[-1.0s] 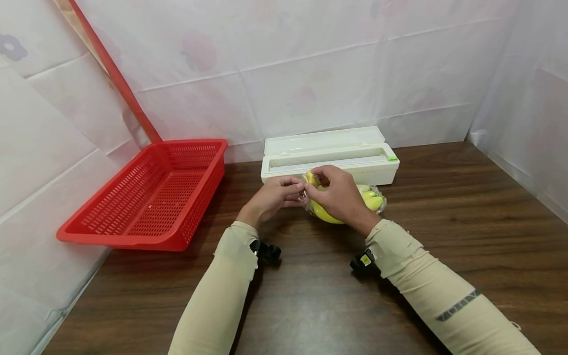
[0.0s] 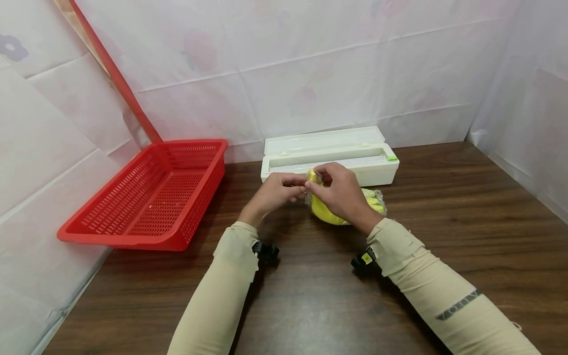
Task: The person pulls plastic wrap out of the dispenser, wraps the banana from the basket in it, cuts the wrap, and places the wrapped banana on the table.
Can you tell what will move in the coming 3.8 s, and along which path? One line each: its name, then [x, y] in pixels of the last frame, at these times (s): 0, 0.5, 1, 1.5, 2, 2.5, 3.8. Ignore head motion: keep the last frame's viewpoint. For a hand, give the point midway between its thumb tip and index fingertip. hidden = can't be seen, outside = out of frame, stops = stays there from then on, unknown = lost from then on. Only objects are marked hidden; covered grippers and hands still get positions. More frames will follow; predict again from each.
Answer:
left hand: [302, 185] [303, 187] [298, 190] [301, 192] [301, 195] [299, 193] [307, 201]

